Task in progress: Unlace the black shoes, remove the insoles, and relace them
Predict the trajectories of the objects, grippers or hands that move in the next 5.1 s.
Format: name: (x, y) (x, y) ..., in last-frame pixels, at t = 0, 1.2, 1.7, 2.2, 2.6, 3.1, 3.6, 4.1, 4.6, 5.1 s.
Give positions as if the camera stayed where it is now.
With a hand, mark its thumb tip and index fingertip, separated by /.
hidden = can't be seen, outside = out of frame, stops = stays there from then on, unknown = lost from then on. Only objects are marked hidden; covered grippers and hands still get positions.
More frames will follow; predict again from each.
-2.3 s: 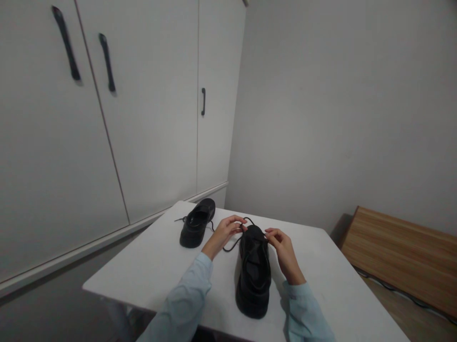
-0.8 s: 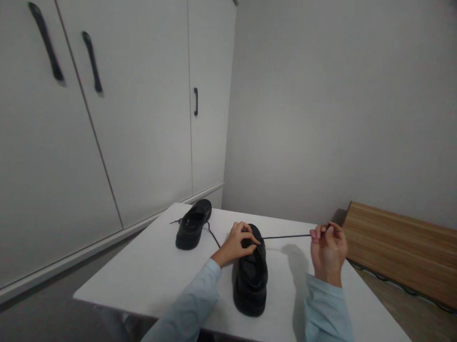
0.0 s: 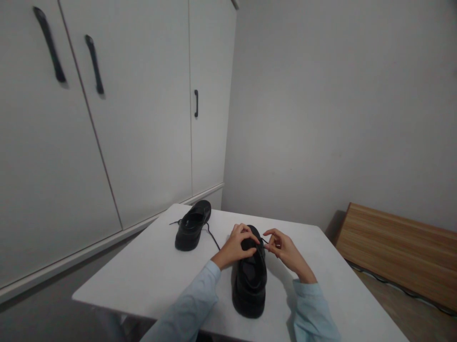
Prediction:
black shoelace: (261, 240) (259, 241) (246, 239) (242, 238) (242, 238) (245, 242) (247, 244) (249, 246) (247, 243) (254, 240)
left hand: (255, 250)/(259, 243) (255, 246)/(256, 246) (235, 218)/(235, 223) (226, 213)/(225, 217) (224, 212)/(223, 216) (245, 237)/(243, 237) (248, 247)/(246, 246) (250, 250)/(246, 247) (250, 259)/(250, 232) (249, 259)/(250, 234)
right hand: (263, 245)/(264, 237) (255, 254)/(257, 229) (255, 254)/(255, 233) (255, 254)/(256, 237) (256, 254)/(256, 237) (255, 251)/(255, 242) (252, 250)/(249, 249) (250, 249)/(251, 252) (251, 248)/(252, 251) (263, 235)/(264, 242)

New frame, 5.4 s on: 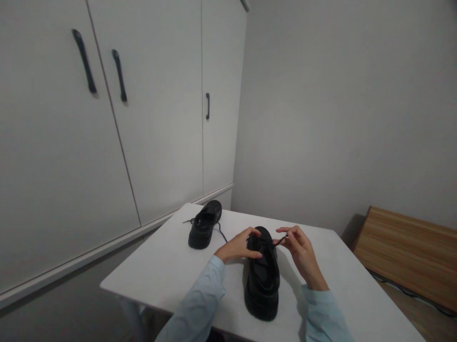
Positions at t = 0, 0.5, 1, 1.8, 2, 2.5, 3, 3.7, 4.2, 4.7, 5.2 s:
black shoelace: (269, 245) (268, 251) (268, 251) (259, 246) (258, 246) (258, 247) (259, 247) (266, 246) (272, 248) stops
left hand: (261, 259)/(262, 236) (260, 257)/(261, 239) (262, 259)/(263, 238) (218, 223)/(216, 219) (216, 223)/(216, 220) (226, 220)/(230, 217) (248, 223)/(248, 222) (263, 228)/(268, 228) (279, 236)/(280, 239) (270, 241)/(270, 237) (267, 245)/(266, 247)
right hand: (289, 232)/(287, 237) (289, 235)/(290, 243) (276, 249)/(281, 256) (291, 232)/(290, 238) (296, 231)/(294, 235) (293, 231)/(290, 236) (285, 233)/(284, 239) (284, 232)/(281, 234) (278, 238)/(278, 240) (278, 244)/(278, 244) (279, 245)/(281, 244)

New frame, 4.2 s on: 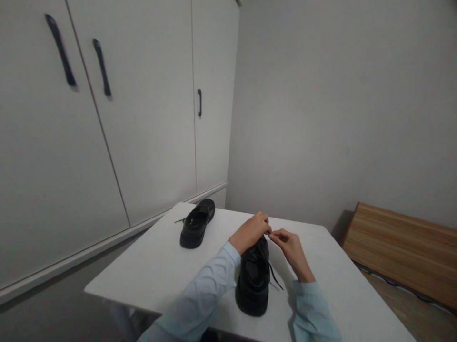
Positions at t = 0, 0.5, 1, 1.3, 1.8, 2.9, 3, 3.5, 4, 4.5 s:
black shoelace: (262, 245) (264, 244) (264, 244) (265, 245) (264, 245) (266, 243) (266, 243) (260, 241) (256, 241) (253, 239)
left hand: (269, 234)/(270, 236) (260, 238)/(261, 234) (257, 242)/(257, 244) (258, 245)/(257, 246) (261, 243)/(260, 244) (258, 239)/(257, 238) (255, 236)/(254, 235) (240, 222)/(240, 224) (225, 205)/(224, 208) (214, 198)/(212, 201)
right hand: (268, 235)/(269, 237) (268, 241)/(268, 241) (270, 242)/(271, 241) (268, 242)/(271, 243) (267, 242)/(270, 247) (273, 234)/(274, 235) (278, 232)/(278, 233) (280, 227)/(273, 231) (269, 238)/(272, 239) (268, 243)/(271, 243)

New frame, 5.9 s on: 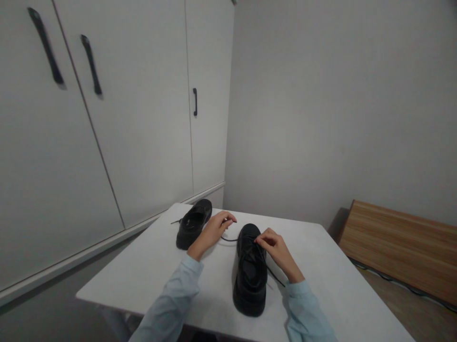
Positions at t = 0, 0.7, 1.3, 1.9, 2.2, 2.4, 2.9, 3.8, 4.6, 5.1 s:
black shoelace: (249, 243) (248, 245) (248, 245) (248, 246) (248, 246) (253, 244) (257, 243) (261, 243) (257, 246) (258, 247)
left hand: (232, 222)/(236, 223) (242, 242)/(245, 242) (243, 242)/(246, 242) (245, 242)/(245, 242) (246, 242)/(245, 240) (252, 249)/(252, 234) (253, 257)/(254, 232) (250, 255)/(253, 233) (254, 247)/(254, 243) (257, 254)/(257, 250)
right hand: (257, 239)/(255, 243) (253, 242)/(248, 246) (253, 243)/(248, 247) (253, 242)/(250, 245) (252, 242)/(250, 244) (254, 238)/(253, 241) (280, 224)/(279, 226) (291, 224)/(291, 225) (259, 243)/(262, 246) (256, 245)/(261, 250)

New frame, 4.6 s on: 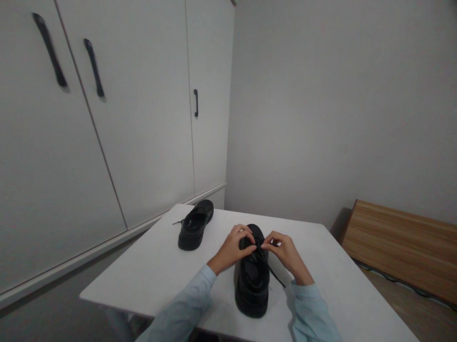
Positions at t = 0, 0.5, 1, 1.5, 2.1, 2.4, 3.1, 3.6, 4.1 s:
left hand: (256, 248)/(255, 243) (259, 254)/(259, 251) (259, 252)/(258, 252) (242, 230)/(242, 233) (244, 232)/(242, 235) (248, 240)/(245, 244) (250, 235)/(248, 236) (244, 235)/(243, 238) (244, 235)/(242, 239)
right hand: (261, 243)/(264, 246) (258, 246)/(263, 251) (258, 253)/(260, 237) (259, 254)/(258, 234) (258, 254)/(260, 237) (258, 254)/(261, 238) (260, 236)/(261, 238) (264, 239)/(266, 242) (264, 241)/(266, 244)

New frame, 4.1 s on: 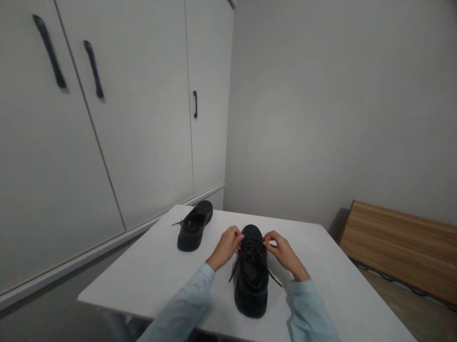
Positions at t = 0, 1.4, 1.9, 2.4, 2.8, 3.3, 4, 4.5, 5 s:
left hand: (243, 236)/(241, 239) (252, 240)/(251, 238) (244, 235)/(243, 238) (243, 237)/(239, 241) (244, 238)/(242, 241) (256, 245)/(252, 243) (246, 235)/(241, 237) (253, 242)/(250, 243) (246, 240)/(241, 244)

